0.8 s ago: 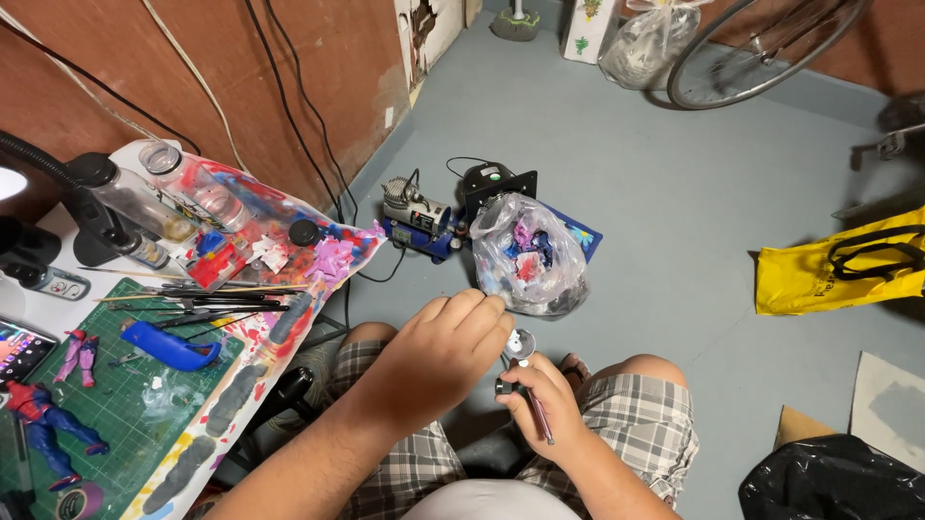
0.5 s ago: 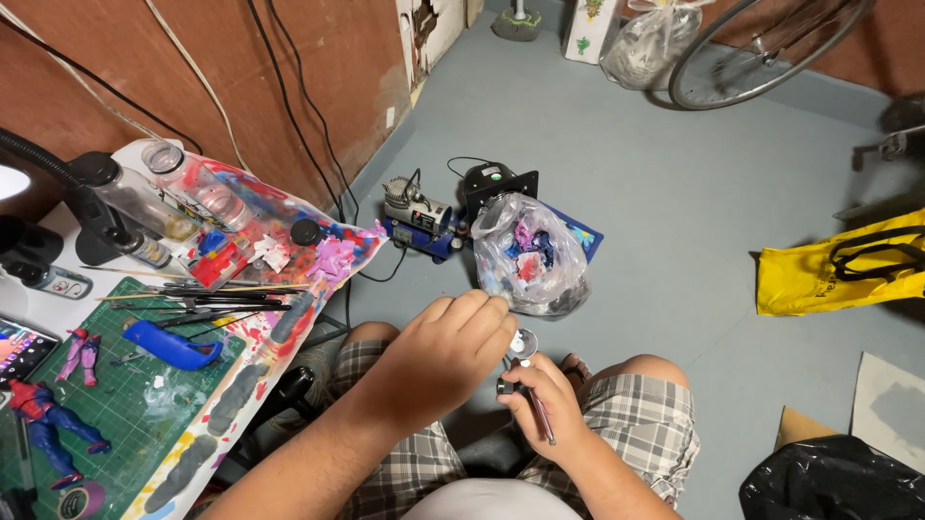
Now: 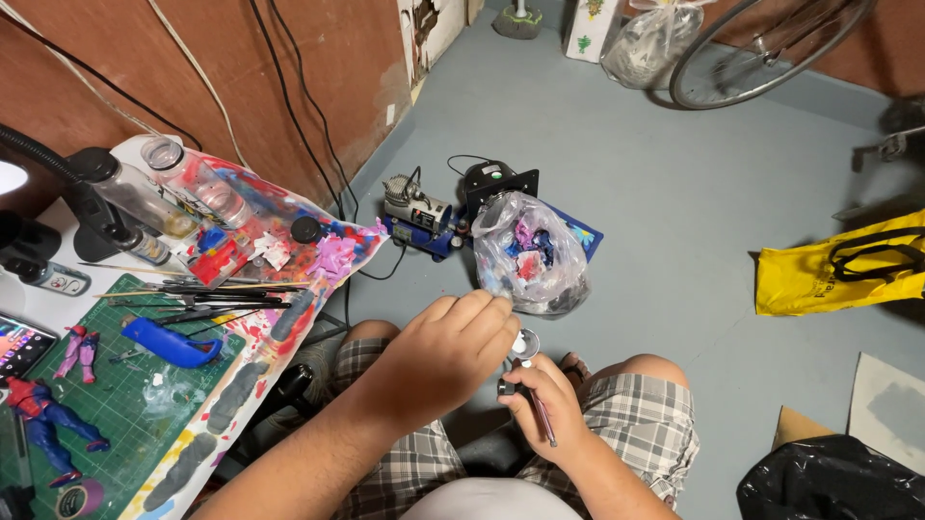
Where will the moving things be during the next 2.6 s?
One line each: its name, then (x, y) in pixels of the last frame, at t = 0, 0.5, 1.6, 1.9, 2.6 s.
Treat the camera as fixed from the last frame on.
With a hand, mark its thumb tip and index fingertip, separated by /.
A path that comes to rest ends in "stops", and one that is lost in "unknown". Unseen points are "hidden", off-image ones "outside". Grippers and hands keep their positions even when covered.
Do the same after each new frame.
silver airbrush with red handle: (535, 393) (535, 394) (553, 343) (539, 363) (538, 364)
small white paint dropper bottle: (515, 339) (511, 339) (475, 348) (481, 380) (482, 376)
small black bottle cap: (507, 387) (508, 389) (522, 338) (510, 362) (516, 364)
left hand: (499, 325)/(505, 326) (493, 328)/(505, 322) (483, 358)/(490, 328) (490, 363)/(495, 377) (492, 386)/(491, 355)
right hand: (505, 397)/(506, 378) (504, 396)/(507, 379) (519, 349)/(519, 332) (514, 366)/(506, 355) (515, 370)/(510, 364)

